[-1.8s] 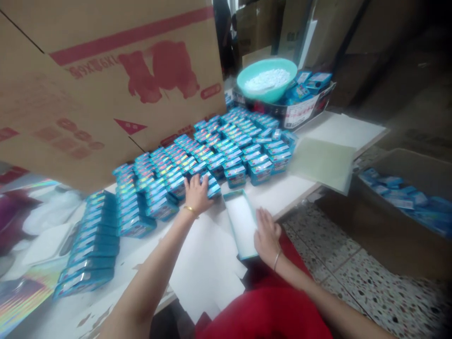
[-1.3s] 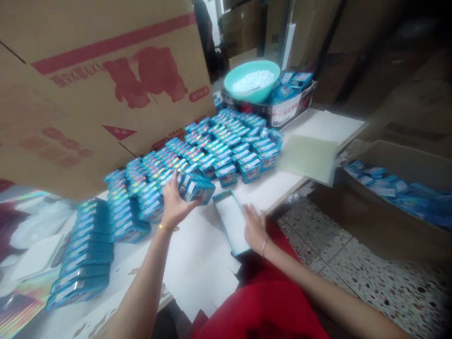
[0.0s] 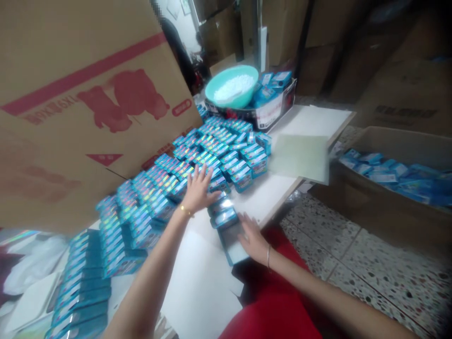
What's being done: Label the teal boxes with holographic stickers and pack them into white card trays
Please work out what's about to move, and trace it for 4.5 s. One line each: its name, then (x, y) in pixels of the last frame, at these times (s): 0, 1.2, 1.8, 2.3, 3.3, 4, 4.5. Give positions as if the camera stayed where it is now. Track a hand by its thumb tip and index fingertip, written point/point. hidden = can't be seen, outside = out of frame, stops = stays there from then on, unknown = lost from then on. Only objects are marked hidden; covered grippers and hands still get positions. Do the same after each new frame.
white card tray with teal sides: (230, 235) (229, 234) (227, 225) (227, 226) (222, 214) (223, 223) (223, 224)
bunch of three teal boxes: (214, 179) (185, 208) (228, 236) (230, 235) hidden (216, 233) (219, 238)
left hand: (222, 196)/(215, 171) (196, 250)/(151, 198) (232, 259)/(222, 220) (228, 256)/(219, 227) unknown
right hand: (241, 235)/(237, 213) (239, 230)/(234, 212) (237, 227)/(231, 212) (244, 230)/(235, 215) (236, 242)/(225, 225) (238, 243)/(229, 227) (238, 248)/(230, 226)

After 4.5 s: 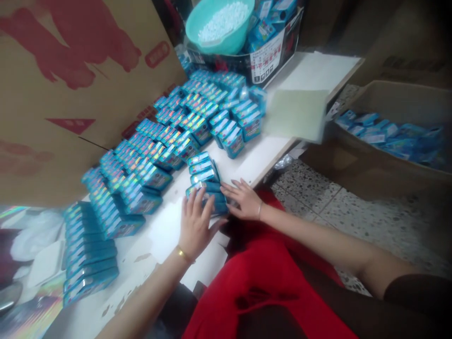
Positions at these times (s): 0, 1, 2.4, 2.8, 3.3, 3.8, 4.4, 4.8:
white card tray with teal sides: (213, 187) (210, 188) (203, 192) stops
clear plastic sleeve: hidden hidden (289, 111) (285, 112) (271, 151) (261, 179) (289, 177) (230, 180)
left hand: (219, 216)/(213, 198) (196, 193)/(190, 181) (196, 208)/(191, 186) (199, 210)/(192, 188) (268, 180)/(267, 179) (246, 190)/(253, 191) (253, 183)/(261, 187) (243, 211)/(250, 207)
right hand: (227, 207)/(219, 189) (225, 204)/(218, 188) (277, 122)/(279, 122) (282, 113)/(283, 117) (270, 153)/(276, 165) (268, 169)/(270, 173) (317, 164)/(307, 133) (247, 191)/(238, 187)

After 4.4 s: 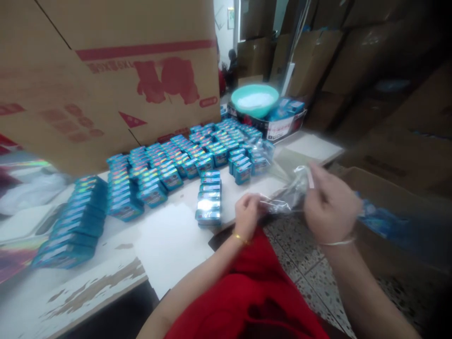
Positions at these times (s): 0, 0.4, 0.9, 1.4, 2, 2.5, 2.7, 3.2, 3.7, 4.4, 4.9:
white card tray with teal sides: (210, 201) (210, 201) (210, 201) (211, 200) (224, 201) (176, 264) (160, 297) (172, 289) (183, 281) (183, 268) (182, 265)
bunch of three teal boxes: (210, 183) (210, 183) (210, 183) (211, 182) (224, 183) (154, 224) (135, 257) (163, 252) (188, 246) (184, 237) (183, 237)
bunch of three teal boxes: (209, 208) (209, 208) (209, 208) (211, 208) (224, 210) (144, 300) outside (147, 333) (169, 314) (176, 294) (175, 289)
clear plastic sleeve: (284, 193) (238, 194) (251, 187) (251, 190) (261, 190) (234, 173) (186, 183) (178, 192) (179, 196) (179, 195) (186, 202)
left hand: (258, 194)/(262, 202) (243, 219)/(248, 219) (265, 210)/(269, 205) (198, 186)/(213, 193) (222, 189)/(224, 192) (137, 247)/(135, 249) (113, 290)/(116, 287) unknown
right hand: (301, 185)/(298, 166) (248, 209)/(241, 204) (265, 194)/(256, 182) (231, 207)/(227, 207) (238, 207)/(235, 208) (214, 183)/(205, 175) (176, 197)/(174, 194) (165, 209)/(175, 208) (170, 204)/(173, 199) (175, 208)/(175, 204) (193, 212)/(197, 206)

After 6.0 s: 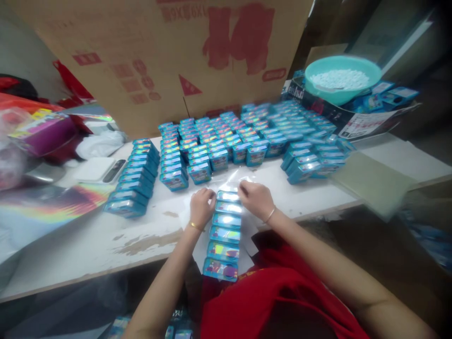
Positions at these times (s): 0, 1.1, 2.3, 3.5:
white card tray with teal sides: (224, 236) (224, 236) (209, 258) (205, 220)
bunch of three teal boxes: (227, 209) (227, 209) (200, 231) (197, 200)
bunch of three teal boxes: (222, 252) (222, 252) (216, 275) (209, 229)
clear plastic sleeve: (232, 180) (231, 191) (200, 231) (202, 215)
left hand: (213, 195)/(214, 200) (211, 211)/(214, 206) (200, 269)/(202, 274) (206, 252)/(200, 244)
right hand: (241, 189)/(242, 194) (246, 215)/(245, 221) (233, 246)/(237, 249) (224, 240)/(221, 224)

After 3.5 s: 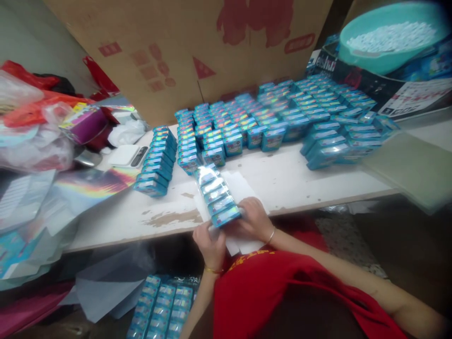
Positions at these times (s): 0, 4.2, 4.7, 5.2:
bunch of three teal boxes: (210, 181) outside hidden hidden
right hand: (236, 218)/(233, 204) outside outside (282, 240)/(271, 213)

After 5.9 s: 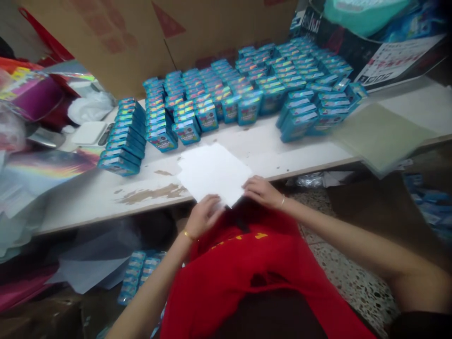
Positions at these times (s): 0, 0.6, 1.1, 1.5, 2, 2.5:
white die-cut card tray blank: (215, 175) (228, 178) (232, 174) (232, 167) (232, 157) (229, 156)
left hand: (224, 215)/(225, 203) (214, 211)/(221, 209) (219, 202)/(222, 204) (228, 192)/(230, 193) (232, 202)/(233, 193) (221, 186)/(209, 166)
right hand: (244, 195)/(245, 197) (258, 212)/(247, 201) (259, 196)/(252, 197) (248, 190)/(239, 188) (249, 199)/(238, 192) (243, 193)/(232, 186)

